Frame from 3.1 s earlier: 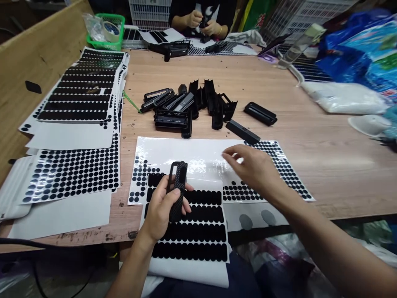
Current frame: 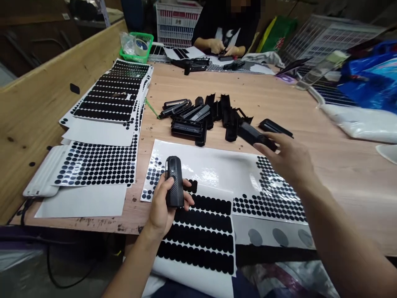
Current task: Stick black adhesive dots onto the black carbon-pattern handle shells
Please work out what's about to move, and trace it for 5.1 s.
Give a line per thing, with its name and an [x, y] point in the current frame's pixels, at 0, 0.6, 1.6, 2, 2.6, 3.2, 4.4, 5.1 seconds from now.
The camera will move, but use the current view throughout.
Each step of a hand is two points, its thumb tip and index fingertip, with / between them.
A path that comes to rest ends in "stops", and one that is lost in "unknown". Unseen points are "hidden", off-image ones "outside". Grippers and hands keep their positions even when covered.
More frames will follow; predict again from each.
black carbon-pattern handle shell: [174, 181] [166, 173] [178, 178] [178, 178] [179, 176] [182, 177] [175, 176] [174, 174]
black carbon-pattern handle shell: [256, 137] [178, 180] [185, 189] [184, 190] [185, 189] [191, 191] [185, 184] [184, 183]
left hand: [175, 175]/[180, 176] [178, 176]/[176, 170] [183, 183]/[184, 178] [183, 184]/[183, 180] [184, 183]/[184, 179] [191, 185]/[189, 181] [185, 177]/[185, 176] [186, 177]/[185, 174]
right hand: [250, 146]/[248, 141] [197, 181]/[196, 181] [195, 168]/[199, 172] [193, 170]/[198, 172] [195, 169]/[196, 171] [209, 164]/[209, 158] [187, 183]/[193, 183] [181, 183]/[192, 184]

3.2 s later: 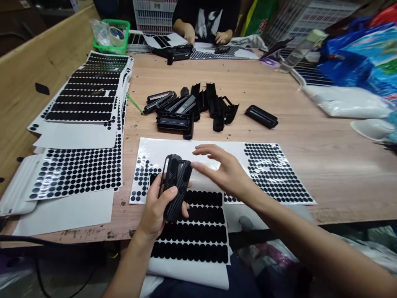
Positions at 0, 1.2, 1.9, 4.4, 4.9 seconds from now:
black carbon-pattern handle shell: [169, 176] [162, 176] [162, 174] outside hidden
black carbon-pattern handle shell: [178, 190] [168, 186] [167, 184] hidden hidden
left hand: [178, 184]/[177, 179] [172, 177]/[173, 174] [172, 177]/[173, 172] unknown
right hand: [196, 160]/[196, 153] [173, 184]/[181, 182] [167, 184]/[179, 183] outside outside

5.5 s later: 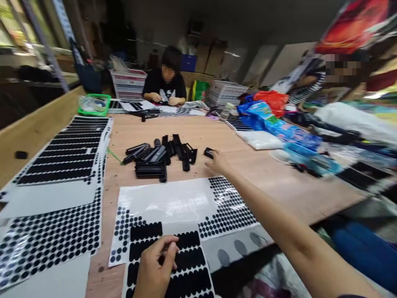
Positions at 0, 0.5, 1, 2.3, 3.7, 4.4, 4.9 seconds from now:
black carbon-pattern handle shell: [210, 153] [203, 167] [195, 194] [161, 242] [164, 242] [155, 238] [167, 245]
black carbon-pattern handle shell: hidden [199, 169] [175, 201] stops
black oblong adhesive pad: hidden hidden hidden hidden hidden [170, 245] [164, 232]
left hand: [177, 240]/[178, 240] [174, 239]/[178, 241] [168, 239]/[174, 231] [155, 238]/[158, 238] [159, 243]/[160, 241] [146, 238]/[152, 238] [157, 247]/[164, 244]
right hand: [205, 158]/[207, 153] [199, 161]/[197, 165] [189, 191]/[186, 199] [205, 224]/[214, 224] [153, 249]/[165, 246] [171, 238]/[173, 239] [165, 231]/[170, 227]

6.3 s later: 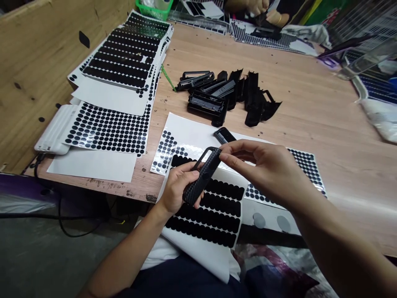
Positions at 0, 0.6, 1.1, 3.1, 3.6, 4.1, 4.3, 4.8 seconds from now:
black carbon-pattern handle shell: [202, 175] [204, 176] [190, 162] hidden hidden hidden [188, 155] [189, 160]
black carbon-pattern handle shell: [225, 137] [231, 142] [225, 161] hidden hidden hidden [202, 168] [203, 172]
black oblong adhesive pad: [213, 161] [216, 162] [188, 145] hidden hidden hidden hidden hidden
black adhesive dot: hidden hidden hidden [240, 190] [236, 185] [233, 182] [228, 171] [211, 170]
left hand: [200, 170]/[209, 170] [203, 169]/[207, 171] [199, 156]/[193, 155] unknown
right hand: [215, 154]/[219, 158] [220, 144]/[225, 136] [234, 155]/[220, 156] [248, 192]/[239, 188] [243, 186]/[232, 184] [244, 183]/[232, 181] [228, 171]/[224, 175] [212, 168]/[212, 173]

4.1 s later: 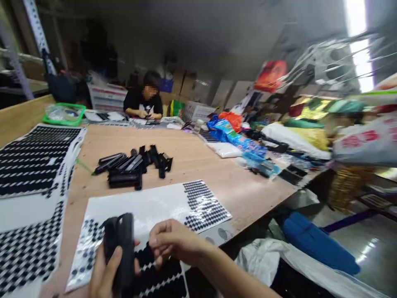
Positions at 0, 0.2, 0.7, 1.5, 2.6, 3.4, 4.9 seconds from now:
black carbon-pattern handle shell: hidden [127, 247] [131, 250] [133, 251] [124, 256] [128, 257] [125, 259]
black adhesive dot: [149, 246] [144, 238] [132, 246] [132, 251] [126, 253] hidden hidden
black oblong adhesive pad: hidden hidden hidden hidden [139, 224] [126, 236] [128, 236]
right hand: [149, 244]/[153, 244] [140, 240]/[147, 242] [126, 246]/[138, 246] [123, 253]/[139, 252] [137, 221]/[141, 222] [118, 236]/[135, 230] [130, 230]/[130, 222]

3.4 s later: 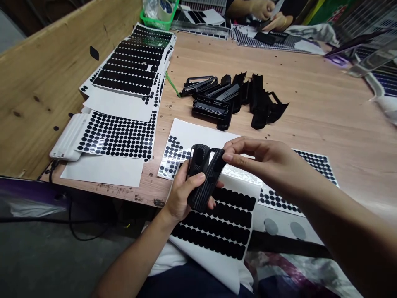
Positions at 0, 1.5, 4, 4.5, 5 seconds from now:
black carbon-pattern handle shell: hidden hidden [258, 90] [254, 100] [217, 145]
black carbon-pattern handle shell: hidden hidden [272, 103] [273, 103] [212, 174]
right hand: [219, 159]/[225, 162] [221, 159]/[220, 150] [232, 108]/[239, 101] [242, 107]/[248, 106] [252, 138]/[241, 153]

